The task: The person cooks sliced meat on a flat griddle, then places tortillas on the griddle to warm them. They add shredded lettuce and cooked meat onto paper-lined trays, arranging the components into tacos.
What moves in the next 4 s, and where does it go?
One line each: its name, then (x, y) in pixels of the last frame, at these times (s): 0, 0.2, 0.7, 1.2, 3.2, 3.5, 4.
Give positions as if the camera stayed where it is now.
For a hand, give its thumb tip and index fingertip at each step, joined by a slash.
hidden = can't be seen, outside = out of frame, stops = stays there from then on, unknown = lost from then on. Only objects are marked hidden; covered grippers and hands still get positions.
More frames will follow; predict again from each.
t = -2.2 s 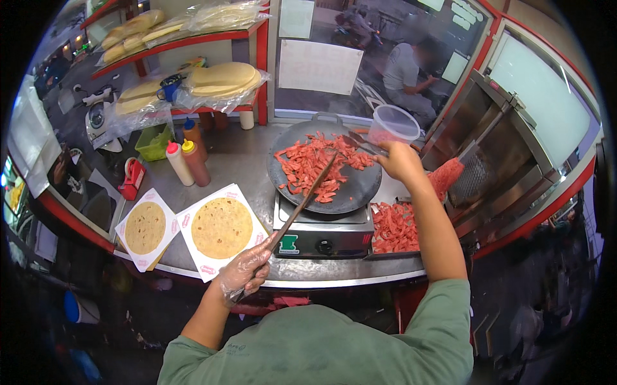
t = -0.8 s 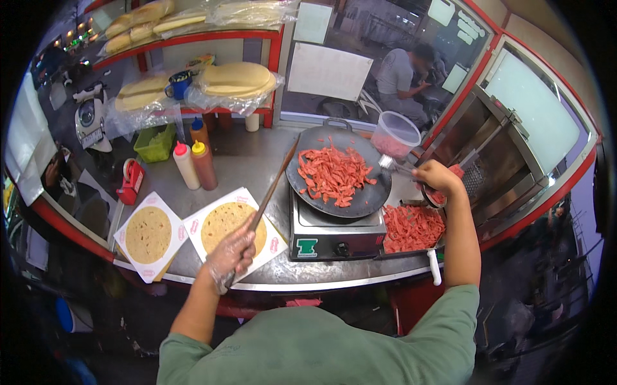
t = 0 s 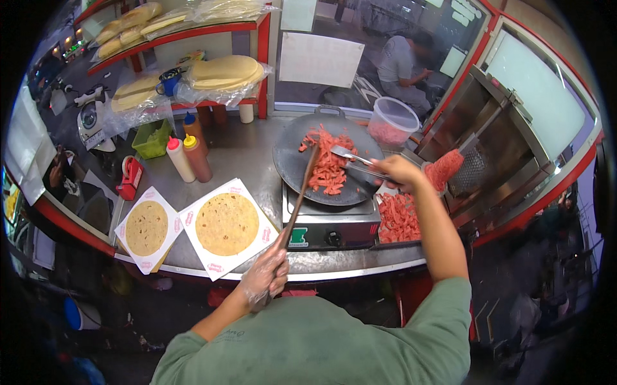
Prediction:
long wooden spatula: (297, 209) (270, 188) (278, 202) (287, 189) (293, 204) (284, 210) (283, 213)
metal tongs: (359, 162) (354, 135) (354, 170) (357, 138) (363, 163) (361, 157) (387, 179)
batch of cooked sliced meat: (328, 160) (331, 152) (334, 157) (336, 149) (333, 158) (340, 156) (335, 153)
left hand: (283, 252)/(284, 233) (252, 230)/(258, 214) (263, 242)/(266, 226) (272, 226)/(276, 210) (281, 246)/(276, 228) (274, 263)/(266, 244) (258, 256)/(257, 226)
right hand: (372, 163)/(376, 175) (367, 150)/(374, 147) (368, 178)/(372, 168) (367, 151)/(376, 149) (373, 180)/(377, 177) (369, 176)/(372, 168) (389, 198)/(392, 189)

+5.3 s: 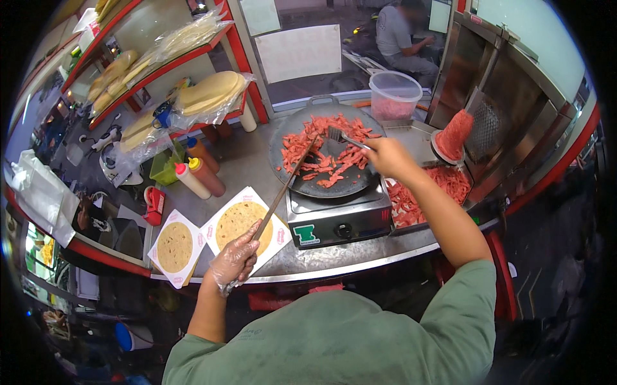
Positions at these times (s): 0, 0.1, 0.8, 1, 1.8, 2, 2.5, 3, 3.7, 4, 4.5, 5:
long wooden spatula: (275, 204) (278, 198) (290, 199) (294, 202) (298, 186) (263, 184) (293, 186) (282, 207) (292, 213) (269, 181) (308, 184) (309, 170)
metal tongs: (352, 141) (359, 143) (410, 205) (422, 204) (350, 125) (357, 109) (351, 127) (396, 146) (350, 171) (365, 137) (369, 163) (417, 152)
batch of cooked sliced meat: (323, 146) (325, 145) (334, 141) (337, 143) (337, 150) (332, 144) (335, 149) (337, 147) (324, 145) (336, 142) (358, 138) (404, 142)
left hand: (257, 244)/(259, 226) (257, 243)/(260, 225) (265, 237)/(267, 212) (269, 251)/(267, 225) (285, 211)/(289, 197) (249, 215)/(255, 201) (280, 212)/(289, 198) (272, 250)/(276, 234) (277, 259)/(282, 239) (254, 203)/(263, 188) (294, 213)/(296, 194) (308, 206)/(297, 189)
right hand: (363, 153)/(370, 152) (371, 148)/(380, 157) (416, 228)/(410, 220) (427, 229)/(423, 220) (360, 123)/(374, 128) (370, 124)/(371, 109) (362, 131)/(377, 138) (404, 146)/(412, 152) (375, 188)/(367, 169) (380, 153)/(387, 147) (379, 178)/(387, 167) (423, 163)/(429, 155)

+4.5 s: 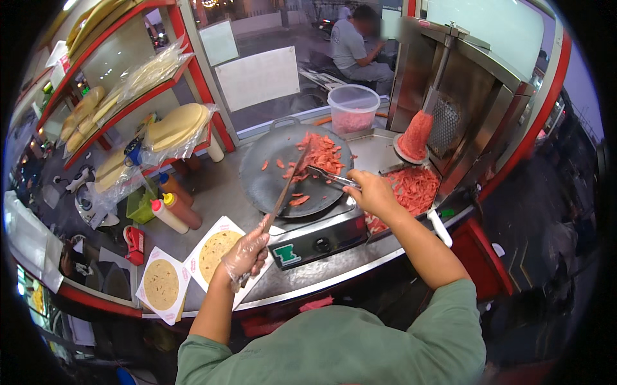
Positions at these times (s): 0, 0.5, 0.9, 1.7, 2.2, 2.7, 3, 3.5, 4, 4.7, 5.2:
long wooden spatula: (278, 207) (280, 192) (295, 222) (255, 209) (287, 206) (297, 202) (328, 217) (343, 199) (385, 200) stops
metal tongs: (333, 177) (376, 159) (323, 182) (316, 205) (324, 189) (317, 128) (346, 128) (352, 151) (309, 196) (326, 142) (404, 161)
batch of cooked sliced meat: (318, 156) (361, 153) stops
left hand: (269, 237)/(268, 218) (281, 228)/(268, 214) (306, 286)/(289, 270) (254, 243)/(248, 229) (281, 244)/(275, 227) (297, 243)/(284, 226) (331, 250)/(319, 234) (349, 226)/(334, 212) (390, 238)/(385, 228) (339, 306)/(330, 292) (208, 299)/(216, 289)
right hand: (345, 190)/(351, 179) (385, 168)/(391, 159) (337, 186)/(343, 184) (329, 213)/(333, 202) (345, 199)/(345, 185) (324, 123)/(330, 134) (360, 137)/(363, 142) (364, 165)/(364, 154) (332, 206)/(326, 190) (338, 152)/(337, 139) (408, 170)/(413, 162)

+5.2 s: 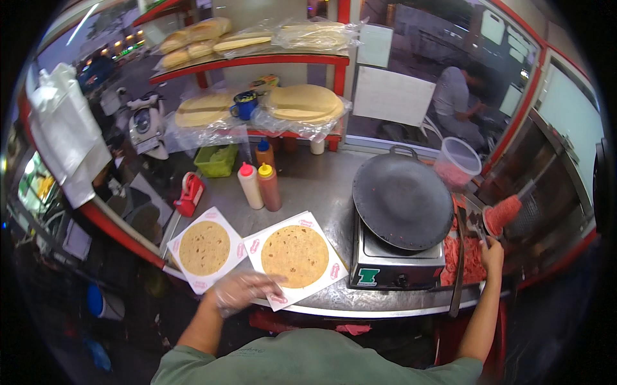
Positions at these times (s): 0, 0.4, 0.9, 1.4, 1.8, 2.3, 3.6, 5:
metal tongs: (481, 231) (468, 241) stops
pale round tortilla: hidden hidden hidden hidden (256, 86) (295, 139) (392, 185) (392, 185)
orange cloth: hidden hidden hidden hidden hidden (490, 230) (390, 324) (534, 291)
left hand: (272, 291)/(282, 282) (295, 97)/(296, 92) (278, 82)/(272, 76) (258, 83)/(258, 75) (260, 77)/(251, 75) (301, 122)/(301, 110) (316, 169)/(314, 166) (163, 110)/(158, 104)
right hand: (481, 241)/(486, 236) (480, 232)/(472, 235) (498, 384)/outside (503, 294)/(504, 288) (528, 263)/(529, 260) (504, 217)/(502, 210) (410, 298)/(414, 294) (552, 287)/(542, 306)

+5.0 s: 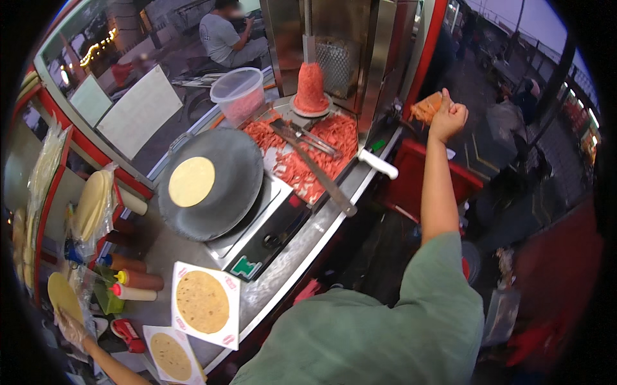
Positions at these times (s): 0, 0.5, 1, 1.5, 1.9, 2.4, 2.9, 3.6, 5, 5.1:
metal tongs: (310, 139) (310, 139) (314, 130) (219, 168) (274, 162) (324, 180) (316, 130) (233, 138) (397, 316) (390, 315)
pale round tortilla: (192, 181) (192, 181) (192, 181) (191, 183) (228, 196) stops
pale round tortilla: (65, 300) (179, 357) (202, 331) (196, 337) (171, 171) (200, 166) (206, 167) (202, 166) (280, 298) (280, 298)
left hand: (60, 308)/(55, 307) (170, 372)/(161, 369) (198, 344)/(189, 338) (181, 342)/(176, 332) (156, 185)/(153, 171) (302, 281)/(306, 275) (206, 172)/(207, 165) (265, 238)/(274, 219) (338, 338)/(341, 334) (334, 329)/(337, 328)
right hand: (442, 90)/(450, 112) (407, 91)/(406, 85) (325, 137)/(323, 125) (231, 163)/(249, 171) (295, 169)/(301, 164) (328, 211)/(342, 197) (331, 159)/(333, 137) (243, 134)/(259, 140) (384, 339)/(390, 321) (380, 338)/(385, 322)

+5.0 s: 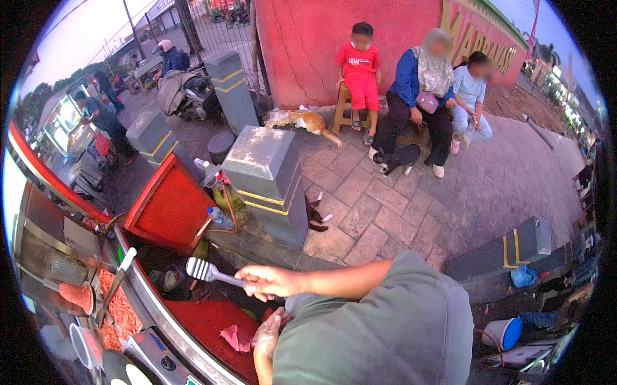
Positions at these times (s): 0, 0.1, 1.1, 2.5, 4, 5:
metal tongs: (222, 276) (222, 282) (232, 363) (124, 312) (217, 381) outside
left hand: (280, 316)/(284, 309) (275, 317)/(280, 311) (261, 322)/(261, 317) (285, 341)/(293, 336) unknown
right hand: (246, 288)/(233, 280) (248, 291)/(235, 284) (244, 363)/(234, 361) (133, 306)/(134, 314) (230, 376)/(228, 375) outside

